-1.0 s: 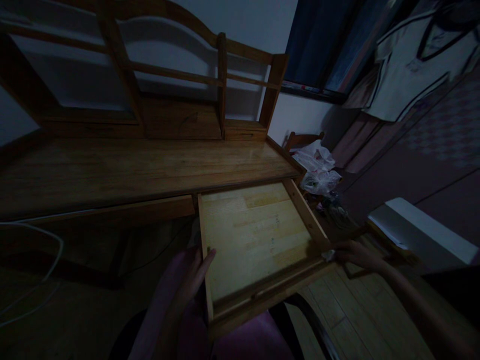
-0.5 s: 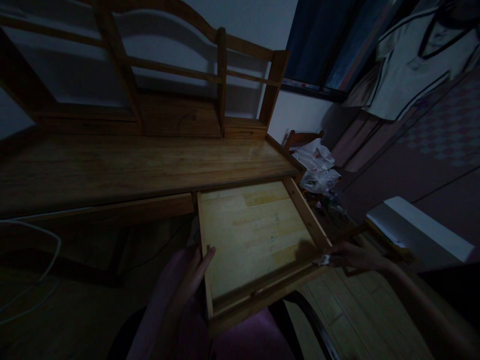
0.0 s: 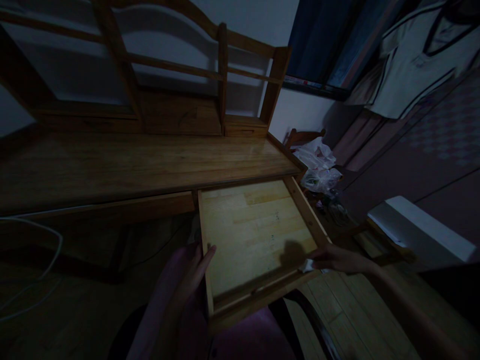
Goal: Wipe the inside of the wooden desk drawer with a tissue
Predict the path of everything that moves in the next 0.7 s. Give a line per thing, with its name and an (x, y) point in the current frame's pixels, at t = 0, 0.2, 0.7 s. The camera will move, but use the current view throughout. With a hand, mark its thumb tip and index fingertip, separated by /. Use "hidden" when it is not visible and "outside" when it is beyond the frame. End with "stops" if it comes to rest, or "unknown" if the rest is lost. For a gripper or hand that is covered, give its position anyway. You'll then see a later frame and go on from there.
white tissue: (307, 266) (309, 266) (325, 260)
right hand: (315, 268)/(310, 270) (317, 276)/(311, 273) (330, 256)/(322, 257)

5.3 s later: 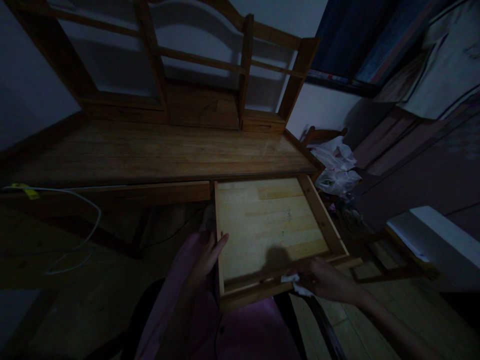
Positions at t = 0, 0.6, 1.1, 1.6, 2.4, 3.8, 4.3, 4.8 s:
white tissue: (295, 284) (281, 275) (270, 275) (263, 277) (287, 272) (330, 251) (319, 266) (337, 236)
right hand: (301, 281)/(285, 276) (285, 271)/(279, 273) (276, 279)/(271, 278) (267, 282)/(262, 277) (298, 270)/(288, 274) (334, 251)/(333, 254) (325, 267)/(321, 268) (346, 242)/(341, 236)

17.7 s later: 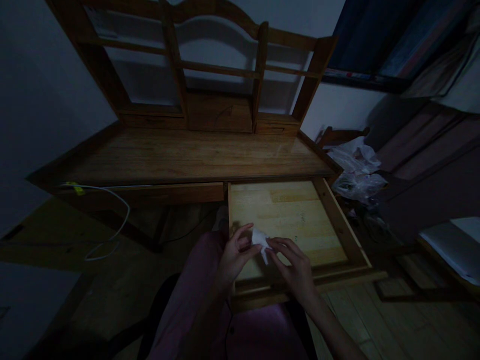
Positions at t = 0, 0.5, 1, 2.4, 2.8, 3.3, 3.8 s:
white tissue: (260, 242) (266, 251) (263, 241) (258, 237) (259, 235) (257, 235) (250, 235)
right hand: (272, 252)/(267, 242) (279, 245)/(276, 248) (282, 242)/(279, 247) (267, 261)/(260, 241) (268, 262)/(259, 242) (268, 265)/(255, 243) (270, 260)/(271, 236)

